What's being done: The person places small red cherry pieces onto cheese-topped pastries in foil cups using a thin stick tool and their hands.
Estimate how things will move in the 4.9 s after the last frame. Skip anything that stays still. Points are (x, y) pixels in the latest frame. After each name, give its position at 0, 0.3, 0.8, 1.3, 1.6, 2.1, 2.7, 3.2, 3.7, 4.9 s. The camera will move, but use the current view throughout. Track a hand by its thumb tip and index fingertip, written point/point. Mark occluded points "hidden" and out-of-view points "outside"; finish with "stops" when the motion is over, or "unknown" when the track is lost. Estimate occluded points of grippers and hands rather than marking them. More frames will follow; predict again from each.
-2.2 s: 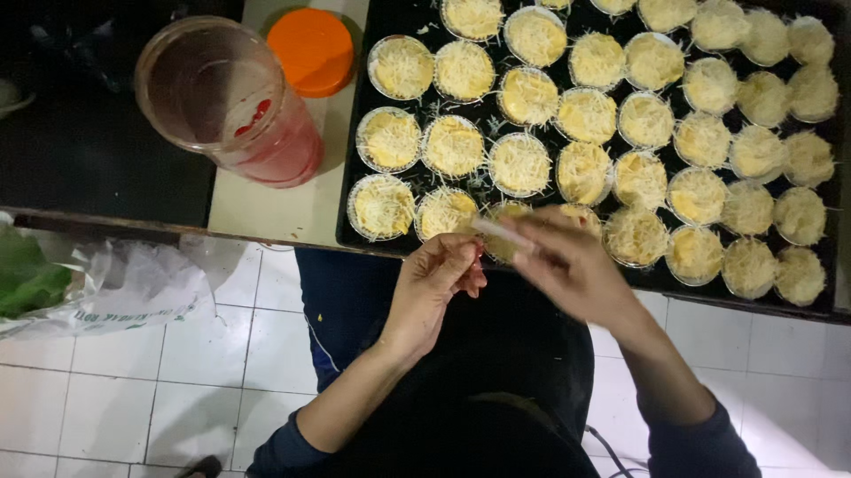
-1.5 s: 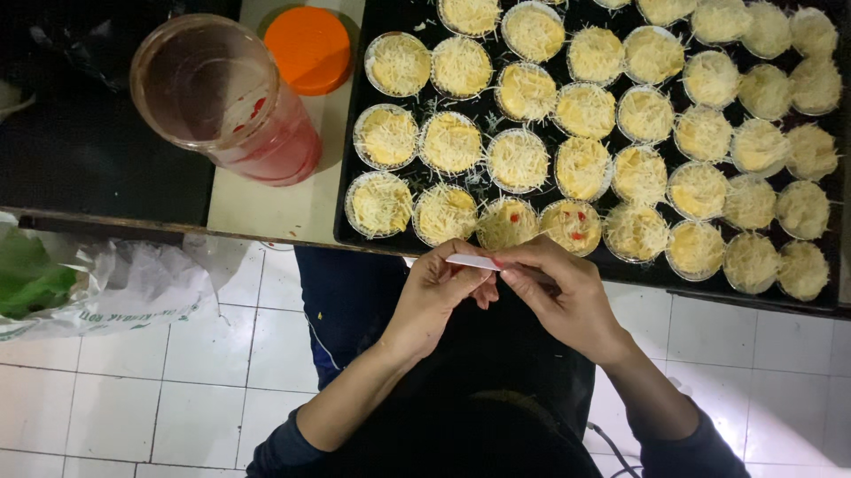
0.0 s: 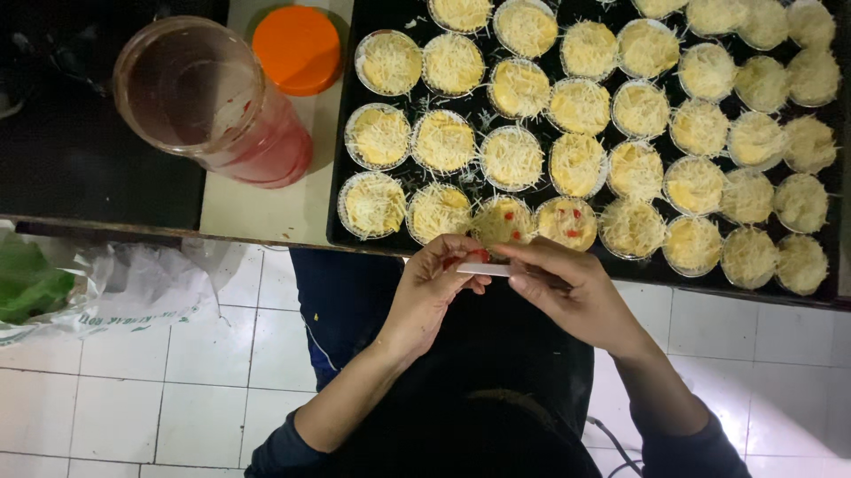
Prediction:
small thin knife: (495, 270) (492, 275) (521, 210) (488, 220) (516, 199) (466, 272) (462, 185) (438, 190) (418, 267) (414, 225)
red candied cherry: (476, 258) (476, 266) (464, 259) (409, 231) (438, 241) (461, 262) (382, 267) (357, 249) (415, 258) (355, 283)
left hand: (479, 263)/(484, 252) (488, 272)/(491, 261) (465, 259)/(473, 236) (406, 235)/(406, 225) (437, 250)/(435, 236) (465, 270)/(461, 259) (376, 275)/(385, 263) (354, 257)/(364, 243) (413, 265)/(420, 247) (354, 286)/(358, 269)
right hand: (513, 280)/(498, 247) (510, 283)/(495, 257) (537, 217)/(527, 217) (496, 228)/(502, 224) (522, 217)/(512, 212) (489, 284)/(473, 253) (466, 212)/(465, 203) (442, 201)/(452, 193) (441, 271)/(417, 244) (426, 233)/(438, 229)

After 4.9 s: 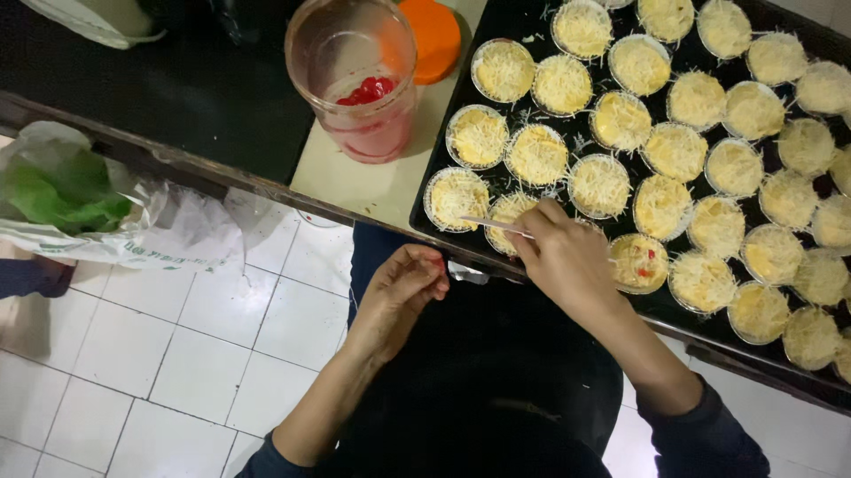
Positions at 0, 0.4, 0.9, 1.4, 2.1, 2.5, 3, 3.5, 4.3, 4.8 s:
small thin knife: (500, 226) (512, 250) (514, 297) (564, 228) (556, 231) (511, 273) (458, 262) (453, 169) (450, 234) (443, 254)
red candied cherry: (436, 267) (481, 268) (500, 283) (481, 273) (486, 271) (502, 263) (462, 270) (406, 233) (445, 233) (445, 250)
left hand: (437, 270)/(441, 255) (481, 268)/(480, 259) (501, 294)/(503, 285) (481, 276)/(495, 266) (485, 271)/(488, 268) (503, 267)/(504, 258) (464, 272)/(465, 266) (403, 231)/(412, 225) (440, 234)/(446, 229) (440, 254)/(446, 251)
right hand: (511, 237)/(523, 235) (536, 274)/(515, 257) (527, 307)/(514, 280) (563, 243)/(566, 239) (552, 235)/(552, 231) (535, 285)/(521, 256) (483, 269)/(470, 259) (453, 177)/(456, 174) (472, 242)/(451, 215) (466, 257)/(450, 235)

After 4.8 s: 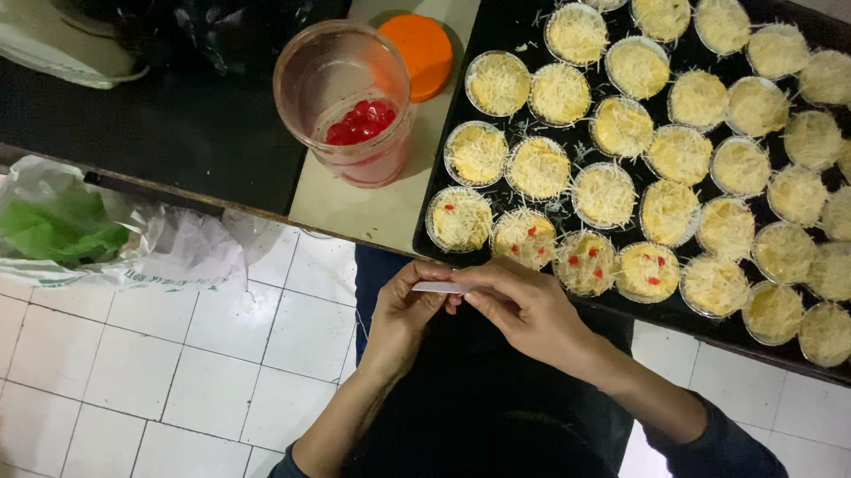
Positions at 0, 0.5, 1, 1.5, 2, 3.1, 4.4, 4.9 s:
small thin knife: (448, 288) (496, 193) (486, 203) (473, 253) (450, 238) (526, 289) (538, 305) (498, 162)
red candied cherry: (449, 279) (427, 270) (428, 272) (430, 283) (399, 267) (541, 298) (526, 292) (477, 256)
left hand: (445, 284)/(450, 279) (431, 275)/(439, 263) (428, 273)/(432, 268) (444, 291)/(436, 256) (392, 266)/(407, 258) (536, 305)/(527, 300) (529, 297)/(529, 284) (475, 260)/(487, 245)
right hand: (473, 290)/(455, 269) (487, 213)/(489, 202) (491, 212)/(490, 207) (480, 263)/(484, 263) (473, 245)/(473, 241) (545, 312)/(537, 292) (553, 311)/(543, 276) (531, 181)/(517, 183)

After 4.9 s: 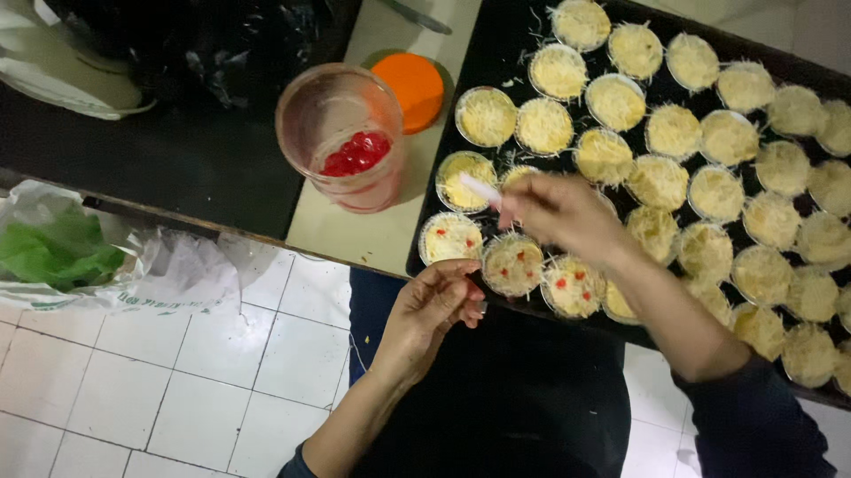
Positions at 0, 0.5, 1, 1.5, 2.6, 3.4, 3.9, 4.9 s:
small thin knife: (485, 191) (466, 153) (453, 263) (448, 275) (478, 194) (457, 283) (450, 166) (494, 286)
red candied cherry: (467, 280) (430, 260) (443, 254) (457, 274) (433, 254) (464, 281) (422, 262) (483, 280)
left hand: (464, 283)/(477, 269) (427, 262)/(436, 253) (447, 256)/(444, 245) (461, 280)/(459, 277) (430, 259)/(435, 251) (465, 291)/(472, 275) (425, 264)/(438, 254) (485, 285)/(481, 280)
right hand: (516, 208)/(504, 211) (478, 170)/(485, 166) (477, 265)/(452, 234) (470, 273)/(457, 258) (482, 221)/(466, 217) (484, 287)/(467, 279) (459, 176)/(462, 170) (509, 292)/(493, 268)

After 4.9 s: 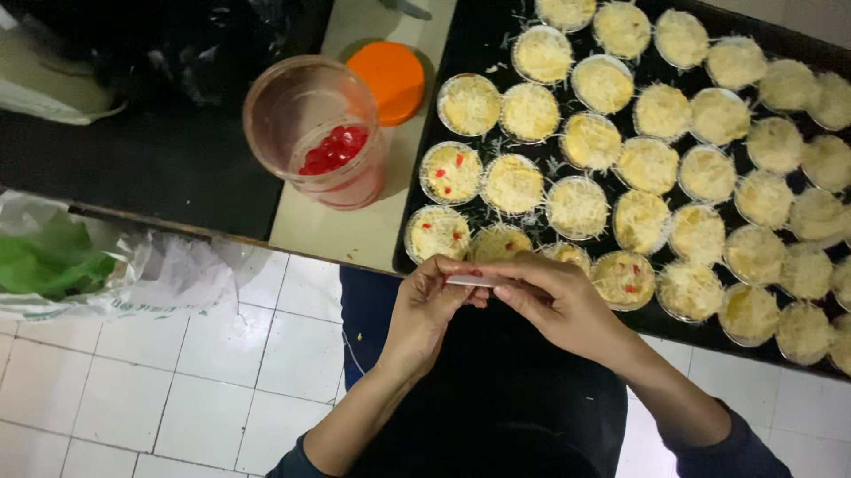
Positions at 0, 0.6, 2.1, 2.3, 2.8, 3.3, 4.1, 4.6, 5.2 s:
small thin knife: (480, 280) (537, 159) (550, 196) (545, 195) (550, 192) (504, 294) (501, 175) (506, 259) (601, 185)
red candied cherry: (471, 274) (465, 276) (481, 284) (473, 281) (471, 278) (489, 282) (456, 283) (467, 266) (496, 287)
left hand: (473, 279)/(469, 273) (468, 281)/(475, 272) (487, 293)/(493, 279) (478, 287)/(483, 275) (475, 280)/(472, 281) (490, 290)/(489, 281) (460, 286)/(463, 280) (477, 272)/(470, 254) (505, 294)/(506, 286)
right hand: (496, 286)/(479, 261) (532, 171)/(531, 167) (567, 211)/(557, 215) (535, 207)/(536, 202) (533, 192)/(532, 187) (520, 301)/(499, 275) (504, 185)/(512, 184) (503, 270)/(489, 256) (596, 193)/(598, 189)

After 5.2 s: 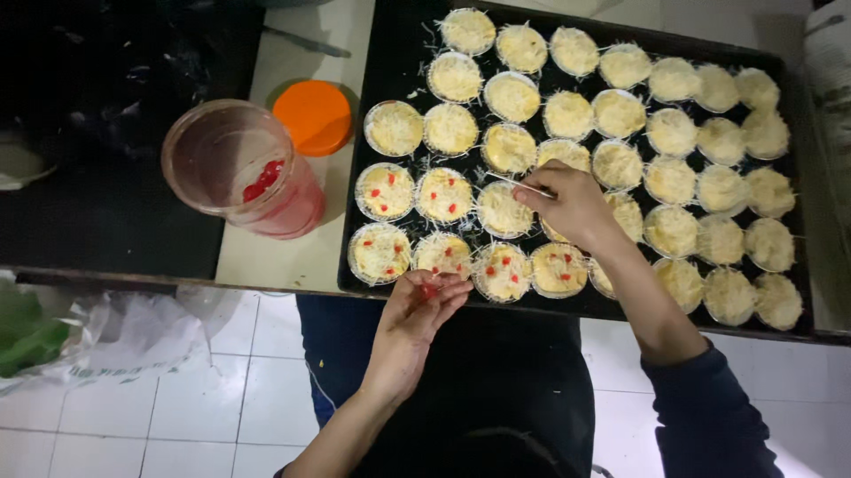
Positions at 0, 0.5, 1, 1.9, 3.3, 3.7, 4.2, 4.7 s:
small thin knife: (520, 185) (511, 183) (474, 293) (542, 211) (482, 300) (493, 255) (502, 215) (472, 298)
red candied cherry: (428, 288) (434, 283) (464, 278) (472, 304) (472, 291) (466, 301) (462, 294) (458, 285)
left hand: (437, 293)/(437, 286) (441, 288)/(450, 284) (467, 281)/(463, 262) (475, 308)/(473, 299) (470, 295)/(473, 288) (470, 305)/(475, 284) (455, 292)/(466, 287) (457, 289)/(461, 283)
right hand: (515, 192)/(519, 189) (510, 187)/(509, 190) (495, 305)/(478, 266) (559, 214)/(543, 216) (498, 307)/(475, 284) (535, 245)/(523, 235) (502, 227)/(512, 224) (487, 305)/(463, 278)

